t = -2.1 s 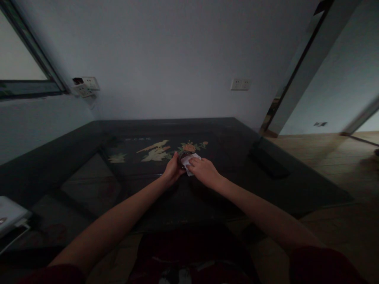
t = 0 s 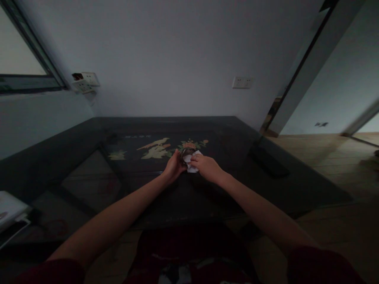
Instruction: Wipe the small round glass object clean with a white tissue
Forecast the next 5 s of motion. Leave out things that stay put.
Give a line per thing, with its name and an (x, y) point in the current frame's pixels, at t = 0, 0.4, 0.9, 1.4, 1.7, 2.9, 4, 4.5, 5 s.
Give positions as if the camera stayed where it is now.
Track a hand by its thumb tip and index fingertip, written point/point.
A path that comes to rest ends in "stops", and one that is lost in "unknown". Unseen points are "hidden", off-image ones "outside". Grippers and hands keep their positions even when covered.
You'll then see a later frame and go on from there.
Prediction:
small round glass dish: (188, 159) (193, 152) (188, 154) (187, 156) (187, 157) (186, 158) (191, 154) (187, 156) (187, 157)
right hand: (195, 167)/(189, 167) (197, 160)/(188, 156) (186, 164)/(181, 155) (192, 168)/(182, 162) (192, 167)/(186, 164) (188, 171)/(181, 162) (197, 164)/(188, 158) (193, 166)/(184, 161) (190, 170)/(181, 161)

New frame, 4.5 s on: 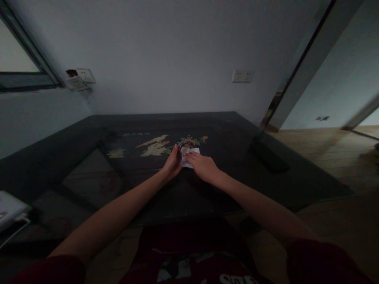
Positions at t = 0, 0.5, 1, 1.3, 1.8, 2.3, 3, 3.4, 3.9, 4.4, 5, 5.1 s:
white tissue: (189, 157) (185, 160) (187, 159) (190, 155) (184, 161) (192, 154) (185, 161) (191, 155) (183, 161) (191, 155) (183, 161) (184, 161)
right hand: (193, 162)/(183, 158) (189, 167)/(180, 158) (192, 163)/(181, 158) (193, 162)/(185, 159) (186, 168)/(178, 155) (193, 160)/(189, 158) (189, 165)/(180, 158) (193, 160)/(188, 160) (187, 165)/(177, 155) (194, 160)/(188, 159) (188, 164)/(177, 157) (189, 165)/(177, 157)

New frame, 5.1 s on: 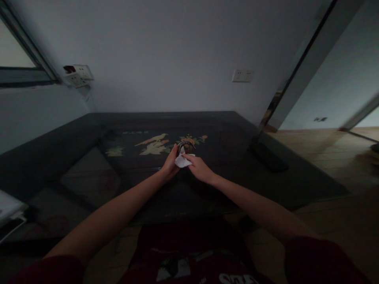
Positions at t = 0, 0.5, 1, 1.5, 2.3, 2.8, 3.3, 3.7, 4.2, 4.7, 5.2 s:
white tissue: (184, 160) (191, 155) (182, 160) (190, 155) (187, 160) (188, 159) (185, 160) (190, 156) (183, 159) (189, 158) (184, 160)
right hand: (188, 164)/(176, 156) (191, 160)/(186, 159) (187, 164)/(175, 154) (192, 160)/(184, 157) (192, 161)/(181, 159) (193, 162)/(182, 158) (191, 162)/(179, 157) (192, 160)/(186, 159) (188, 164)/(176, 156) (192, 161)/(184, 159) (190, 164)/(179, 157)

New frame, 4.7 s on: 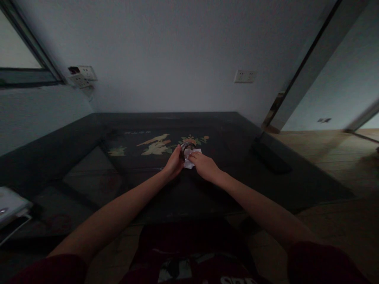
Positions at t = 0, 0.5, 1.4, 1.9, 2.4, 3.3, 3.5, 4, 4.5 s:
right hand: (194, 162)/(186, 160) (192, 164)/(180, 157) (195, 159)/(183, 151) (191, 165)/(183, 158) (194, 163)/(187, 161) (194, 163)/(187, 162) (194, 165)/(184, 163) (192, 163)/(184, 162) (191, 163)/(187, 162)

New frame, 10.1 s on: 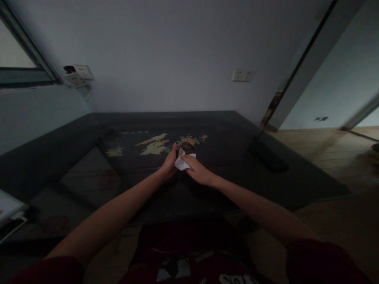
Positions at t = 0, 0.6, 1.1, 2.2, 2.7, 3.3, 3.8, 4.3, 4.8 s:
white tissue: (184, 161) (190, 156) (182, 161) (184, 161) (190, 155) (184, 160) (189, 155) (188, 153) (187, 155)
right hand: (188, 168)/(176, 158) (190, 161)/(185, 159) (187, 166)/(176, 156) (189, 166)/(177, 157) (192, 161)/(185, 157) (188, 166)/(180, 157) (191, 161)/(184, 155) (189, 163)/(180, 158) (188, 161)/(179, 154)

